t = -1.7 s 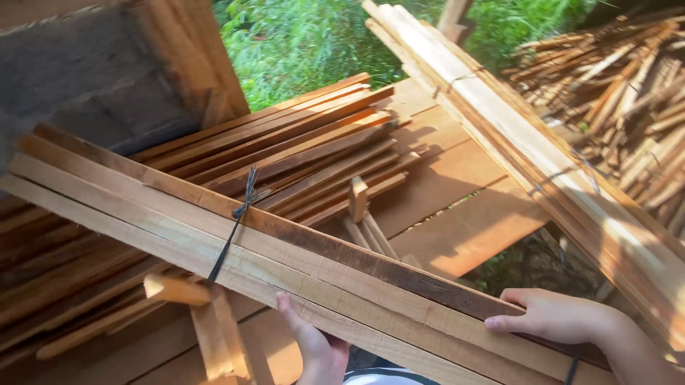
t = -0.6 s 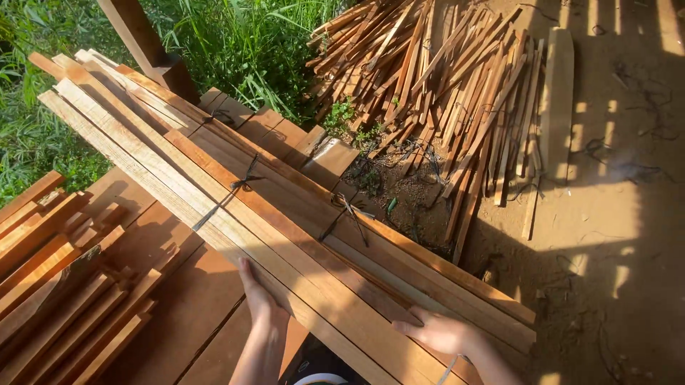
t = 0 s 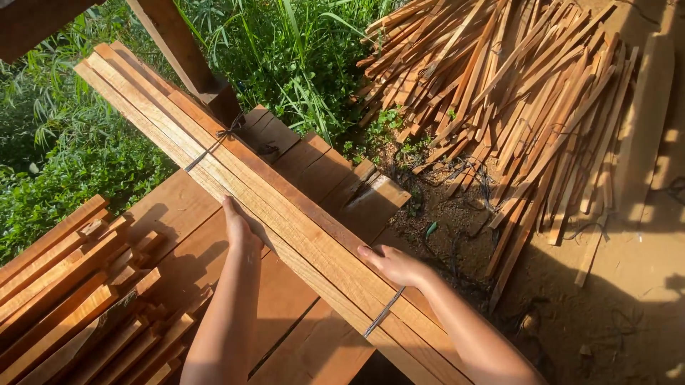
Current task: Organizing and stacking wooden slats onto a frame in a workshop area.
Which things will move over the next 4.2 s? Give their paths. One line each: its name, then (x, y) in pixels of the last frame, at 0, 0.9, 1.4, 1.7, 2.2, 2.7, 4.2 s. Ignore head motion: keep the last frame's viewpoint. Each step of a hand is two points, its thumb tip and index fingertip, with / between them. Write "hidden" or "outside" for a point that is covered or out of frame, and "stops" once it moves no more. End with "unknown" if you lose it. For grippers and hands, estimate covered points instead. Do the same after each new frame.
tied bundle of wooden slats: (294, 228) (284, 208) (285, 214) (279, 213) (280, 211) (261, 191) (249, 186)
left hand: (223, 193)/(237, 200) (297, 262)/(311, 266) (296, 277)/(311, 274) (321, 303)/(342, 292) (323, 293)/(348, 291) (324, 295)/(344, 289) (361, 319)/(344, 309)
right hand: (361, 246)/(375, 256) (363, 242)/(373, 257) (360, 250)/(365, 263) (358, 257)/(379, 254) (367, 249)/(377, 258) (404, 284)/(406, 283) (413, 296)/(413, 283)

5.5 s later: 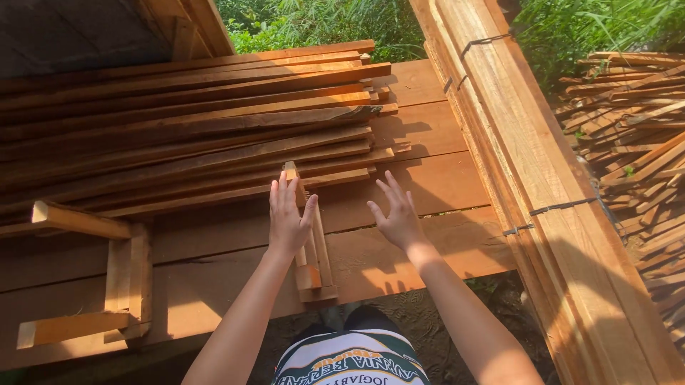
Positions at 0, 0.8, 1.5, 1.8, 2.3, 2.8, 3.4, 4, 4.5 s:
light square-ended wooden slat: (198, 198) (198, 198) (198, 198) (198, 198) (192, 218) (149, 167) (183, 241) (209, 250) (208, 283)
left hand: (318, 196)/(297, 178) (180, 211)/(165, 195) (154, 224)/(151, 208) (164, 219)/(164, 206) (170, 225)/(169, 214) (136, 183)/(135, 163) (175, 256)/(176, 235) (197, 261)/(197, 247) (196, 293)/(193, 278)
right hand: (369, 203)/(376, 181) (259, 194)/(264, 172) (193, 219)/(203, 203) (213, 209)/(223, 197) (233, 211)/(234, 196) (206, 171)/(205, 149) (226, 240)/(231, 221) (238, 247)/(243, 235) (237, 280)/(245, 269)

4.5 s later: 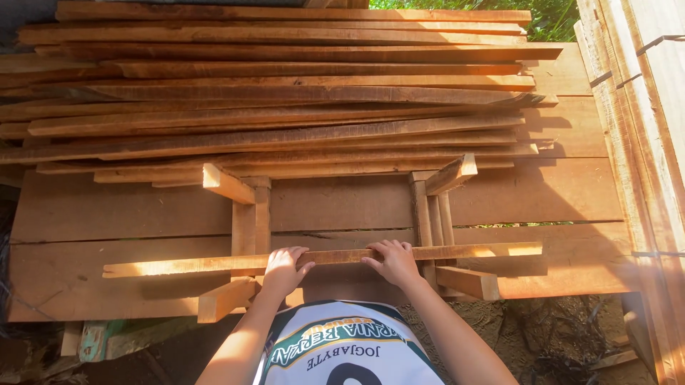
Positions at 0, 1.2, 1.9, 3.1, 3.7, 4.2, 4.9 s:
light square-ended wooden slat: (324, 258) (315, 270) (324, 269) stops
left hand: (312, 266)/(306, 250) (305, 279)/(303, 263) (304, 281)/(301, 264) (304, 285)/(299, 266) (307, 286)/(300, 268) (304, 152)/(289, 136) (274, 119)/(258, 86)
right hand: (365, 261)/(368, 250) (359, 273)/(365, 262) (363, 275)/(369, 263) (362, 279)/(371, 267) (362, 267)/(369, 264) (346, 146)/(354, 127) (352, 119)/(361, 86)

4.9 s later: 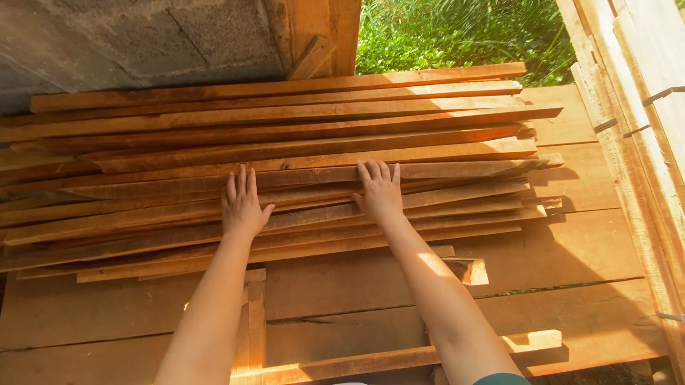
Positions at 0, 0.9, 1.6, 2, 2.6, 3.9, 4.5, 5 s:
wooden slat with dark tapered ends: (308, 176) (330, 278) (327, 317) (328, 326) (329, 352) (335, 353) (335, 340) (335, 334)
left hand: (271, 205)/(251, 173) (284, 291)/(276, 268) (318, 326)/(312, 303) (335, 371)/(308, 336) (337, 369)/(312, 334) (334, 372)/(309, 332) (329, 371)/(307, 337) (327, 374)/(309, 333)
right hand: (353, 197)/(360, 162) (362, 295)/(376, 273) (363, 332)/(364, 310) (351, 333)/(359, 312) (351, 355)/(357, 336) (343, 364)/(361, 340) (349, 354)/(360, 329) (357, 337)/(358, 318)

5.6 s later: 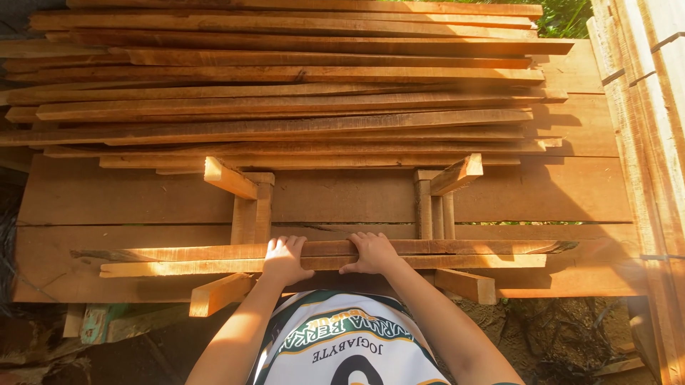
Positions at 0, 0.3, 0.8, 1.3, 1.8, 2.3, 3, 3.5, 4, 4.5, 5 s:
light square-ended wooden slat: (324, 263) (322, 271) (326, 260) (317, 231) (321, 248) (322, 253) (324, 248) (324, 250) (327, 250) (326, 248) (334, 249)
wooden slat with dark tapered ends: (324, 249) (322, 256) (322, 250) (322, 250) (321, 262) stops
left hand: (313, 276)/(303, 240) (299, 280)/(307, 247) (302, 270)/(312, 251) (312, 246)/(313, 225) (323, 267)/(313, 238) (315, 282)/(321, 270) (316, 272)/(319, 263) (311, 274)/(308, 241) (312, 274)/(310, 240) (311, 270)/(308, 237) (314, 272)/(304, 236)
right hand: (339, 273)/(350, 242) (342, 283)/(341, 242) (360, 268)/(344, 251) (355, 241)/(348, 223) (342, 258)/(349, 239) (341, 259)/(353, 245) (340, 250)/(347, 241) (336, 261)/(349, 244) (336, 266)/(350, 245) (333, 261)/(347, 241) (343, 258)/(356, 243)

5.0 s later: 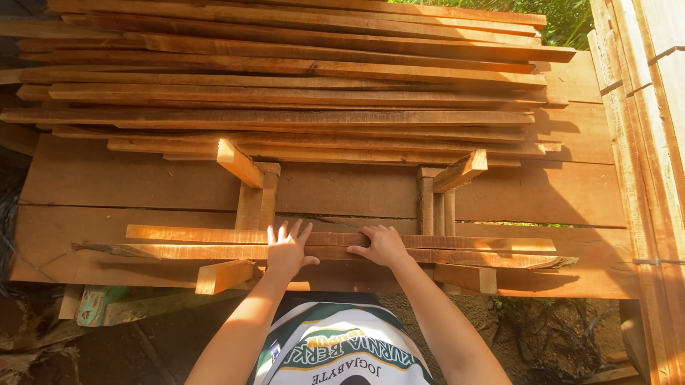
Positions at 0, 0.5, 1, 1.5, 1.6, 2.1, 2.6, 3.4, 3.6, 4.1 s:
long orange wooden slat with a knot: (312, 67) (312, 67) (312, 67) (313, 64) (314, 66) (352, 70) (343, 160) (333, 199) (333, 205) (335, 223)
left hand: (318, 262)/(310, 226) (319, 258)/(308, 234) (327, 167)/(318, 164) (307, 80)/(295, 66) (305, 81)/(292, 64) (317, 77)/(292, 77) (336, 175)/(313, 173) (323, 207)/(315, 194) (324, 217)/(314, 199) (323, 253)/(322, 238)
right hand: (348, 248)/(361, 235) (348, 247)/(361, 237) (352, 149)/(358, 143) (355, 80)/(367, 63) (356, 81)/(367, 69) (415, 85)/(425, 75) (370, 172)/(386, 166) (357, 206)/(362, 192) (355, 209)/(363, 203) (358, 227)/(366, 221)

